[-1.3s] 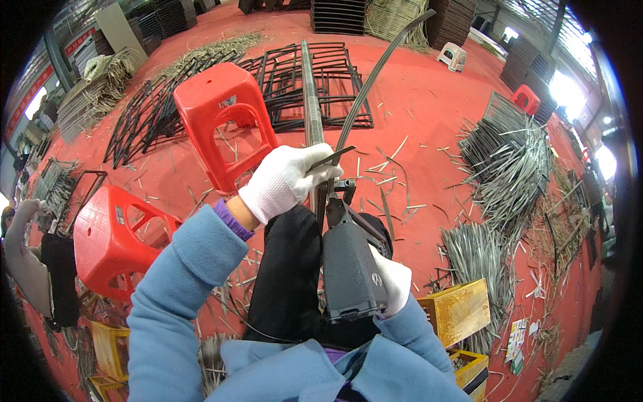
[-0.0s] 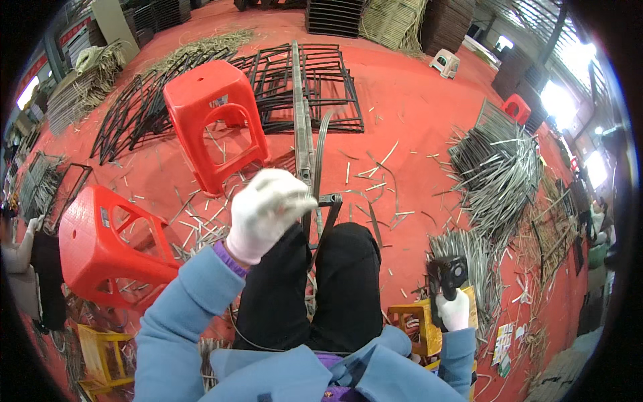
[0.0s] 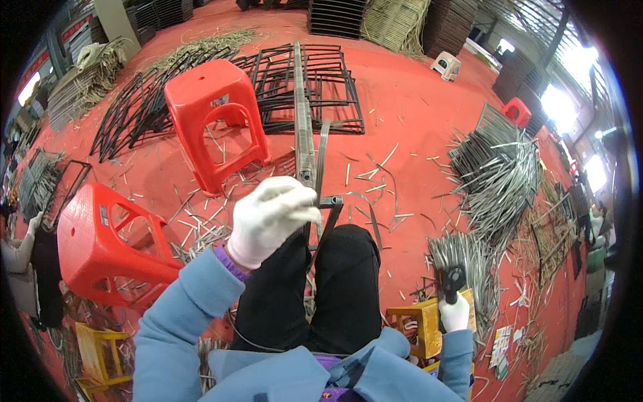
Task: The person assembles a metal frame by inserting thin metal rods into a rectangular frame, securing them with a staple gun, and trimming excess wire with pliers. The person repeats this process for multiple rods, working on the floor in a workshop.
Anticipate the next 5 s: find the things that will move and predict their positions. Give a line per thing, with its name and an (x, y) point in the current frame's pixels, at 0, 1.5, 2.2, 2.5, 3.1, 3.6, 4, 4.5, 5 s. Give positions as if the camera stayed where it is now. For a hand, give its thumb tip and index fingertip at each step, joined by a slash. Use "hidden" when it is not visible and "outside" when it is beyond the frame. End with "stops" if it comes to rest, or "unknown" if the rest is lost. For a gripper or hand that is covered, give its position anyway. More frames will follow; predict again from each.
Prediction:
black staple gun: (451, 284) (460, 318) stops
metal frame strung with gray strips: (306, 151) (317, 147) (314, 144) (315, 144) (311, 141) (314, 143) (316, 143) (322, 144) (322, 148)
flat gray rattan strip: (321, 161) (348, 237) (359, 236) (377, 223) (361, 224) (350, 224) (363, 210) (361, 200) (356, 197)
long gray rattan strip: hidden (334, 207) (332, 205) (346, 209) (337, 208) (328, 207) (337, 194) (337, 216) (334, 201)
left hand: (315, 210)/(308, 187) (327, 210)/(332, 198) (333, 209)/(336, 195) (332, 209)/(338, 192) (318, 203)/(328, 192) (329, 210)/(329, 196) (326, 207)/(323, 191) (316, 211)/(348, 179) (324, 202)/(336, 190)
right hand: (443, 300)/(444, 293) (363, 249)/(358, 257) (380, 193)/(353, 191) (328, 257)/(336, 236) (336, 174)/(324, 179) (328, 176)/(316, 188) (345, 237)/(358, 229) (316, 235)/(335, 229) (414, 269)/(404, 261)

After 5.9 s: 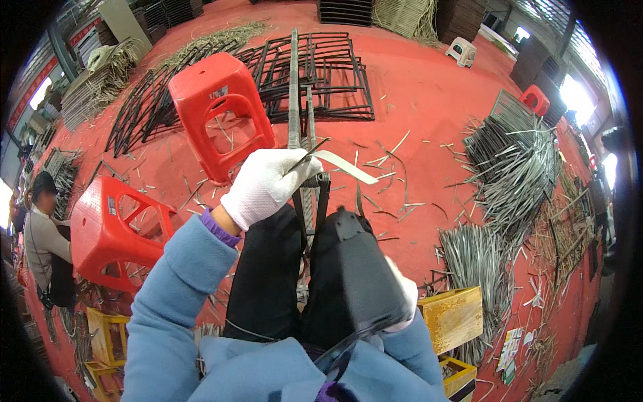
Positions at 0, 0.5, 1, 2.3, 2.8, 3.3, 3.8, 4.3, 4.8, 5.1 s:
black staple gun: (364, 273) (339, 265) (355, 263) (466, 327) stops
metal frame strung with gray strips: (301, 131) (297, 137) (293, 130) (352, 164) (362, 150) (354, 153) (352, 160) (350, 156) (350, 152) (335, 143)
metal scissors: hidden hidden hidden (343, 315) (389, 298) (381, 258) (387, 240) (414, 267) hidden hidden
flat gray rattan strip: (359, 199) (356, 187) (350, 190) hidden (381, 219) (381, 219) (381, 219) (381, 219) (390, 203) (397, 192)
long gray rattan strip: (306, 156) (307, 156) (294, 155) (275, 197) (270, 225) (304, 235) (305, 234) (246, 214) (263, 185) (277, 163)
short pale rattan strip: (345, 165) (352, 162) (334, 151) hidden (290, 273) (326, 222) (330, 223) (264, 205) hidden hidden
left hand: (313, 166)/(317, 167) (310, 169)/(313, 171) (303, 165)/(305, 167) (276, 203)/(293, 196) (294, 227)/(305, 206) (307, 240)/(309, 242) (310, 242)/(315, 241) (256, 213)/(269, 213) (312, 195)/(313, 196) (304, 48)/(298, 84)
right hand: (366, 289)/(371, 257) (336, 278)/(335, 253) (350, 281)/(350, 256) (348, 330)/(352, 328) (403, 338)/(400, 315) (393, 295)/(374, 275) (396, 271)/(388, 262) (406, 288)/(400, 277) (370, 309)/(374, 307) (394, 284)/(394, 279)

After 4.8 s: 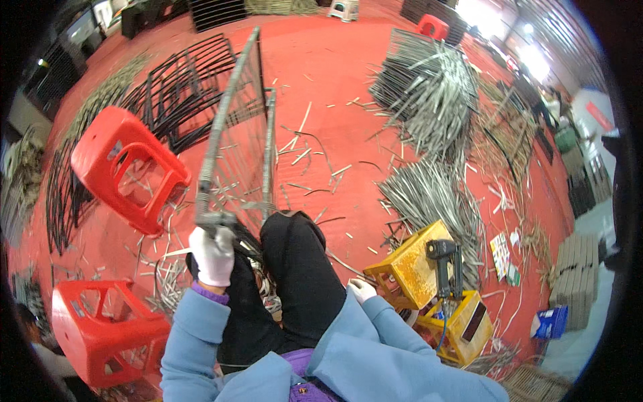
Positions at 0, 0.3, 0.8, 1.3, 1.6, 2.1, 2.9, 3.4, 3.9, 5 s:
black staple gun: (445, 263) (445, 263) (445, 263) (445, 263) (445, 263) (446, 257) (338, 287) (303, 296) (368, 261) hidden
metal frame strung with gray strips: (241, 161) (222, 159) (220, 157) (202, 168) (194, 185) (194, 185) (194, 185) (194, 185) (194, 185) hidden
flat gray rattan strip: (301, 194) (301, 181) (254, 76) (266, 88) (232, 128) (232, 128) (232, 128) (232, 128) hidden hidden
long gray rattan strip: (178, 229) (175, 205) (177, 226) (181, 249) (178, 203) (247, 235) (254, 235) (256, 232) hidden hidden
left hand: (224, 219)/(227, 218) (154, 81)/(164, 118) (176, 55)/(179, 89) (172, 118)/(169, 128) (175, 234)/(183, 229) (242, 250)/(236, 241) (244, 241)/(234, 245) (245, 240)/(237, 245) (230, 243)/(221, 248) unknown
right hand: (346, 285)/(350, 281) (354, 255)/(353, 250) (271, 281)/(266, 250) (257, 260)/(258, 234) (327, 261)/(332, 238) (440, 282)/(452, 271) (336, 305)/(329, 272) (310, 320)/(302, 273) (368, 290)/(364, 268) (428, 223)/(442, 213)

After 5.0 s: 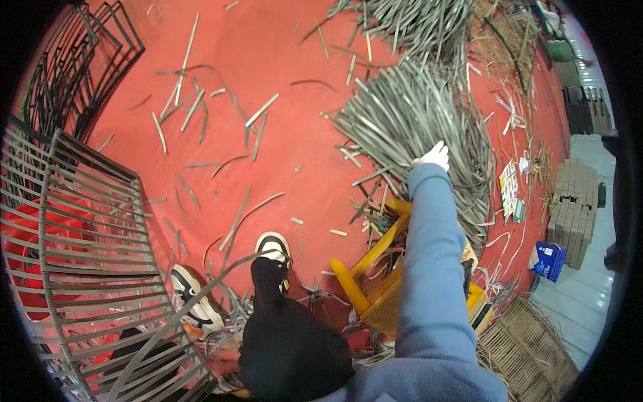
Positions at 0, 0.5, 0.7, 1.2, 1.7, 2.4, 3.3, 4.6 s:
bundle of gray rattan strips: (417, 136) (429, 131) (445, 128) (573, 153) hidden hidden outside outside
right hand: (421, 160)/(442, 145) (433, 179)/(434, 179) (460, 157)/(464, 151) (585, 195)/(588, 184) unknown

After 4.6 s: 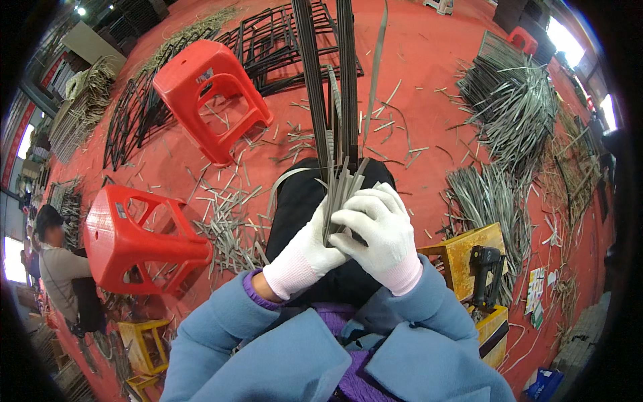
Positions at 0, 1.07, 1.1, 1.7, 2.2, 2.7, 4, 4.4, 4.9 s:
bundle of gray rattan strips: (340, 201) (334, 206) (335, 206) (317, 208) (319, 212) (321, 215) (318, 231) (330, 155) (356, 115)
left hand: (356, 248)/(353, 195) (343, 249)/(318, 191) (344, 249)/(320, 191) (329, 229)/(331, 230) (336, 238)/(337, 227) (336, 245)/(336, 228) (327, 252)/(324, 257) (326, 166)/(324, 153) (346, 135)/(333, 123)
right hand: (337, 235)/(337, 218) (326, 250)/(331, 243) (327, 251)/(331, 244) (379, 193)/(361, 194) (334, 232)/(335, 211) (333, 237)/(335, 221) (361, 263)/(352, 253) (469, 261)/(481, 251) (479, 278)/(486, 274)

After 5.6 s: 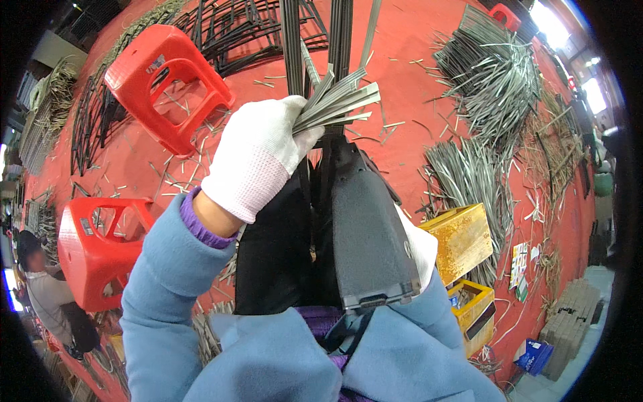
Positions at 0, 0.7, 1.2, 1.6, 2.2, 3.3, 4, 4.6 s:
black staple gun: (368, 233) (369, 223) (386, 225) (381, 217) (392, 212) (380, 204) (416, 203) (406, 205)
bundle of gray rattan strips: (334, 104) (339, 108) (315, 111) (327, 110) (330, 110) (323, 117) (231, 141) (264, 162)
left hand: (318, 130)/(302, 113) (324, 131)/(303, 114) (310, 137)/(307, 123) (311, 132)/(304, 115) (313, 132)/(298, 130) (293, 134)/(295, 113) (257, 134)/(276, 151) (282, 153)/(301, 140)
right hand: (370, 244)/(380, 199) (367, 241)/(381, 189) (379, 243)/(386, 198) (379, 242)/(386, 191) (378, 234)/(383, 186) (374, 232)/(388, 183) (386, 223)/(391, 204) (383, 230)/(388, 208)

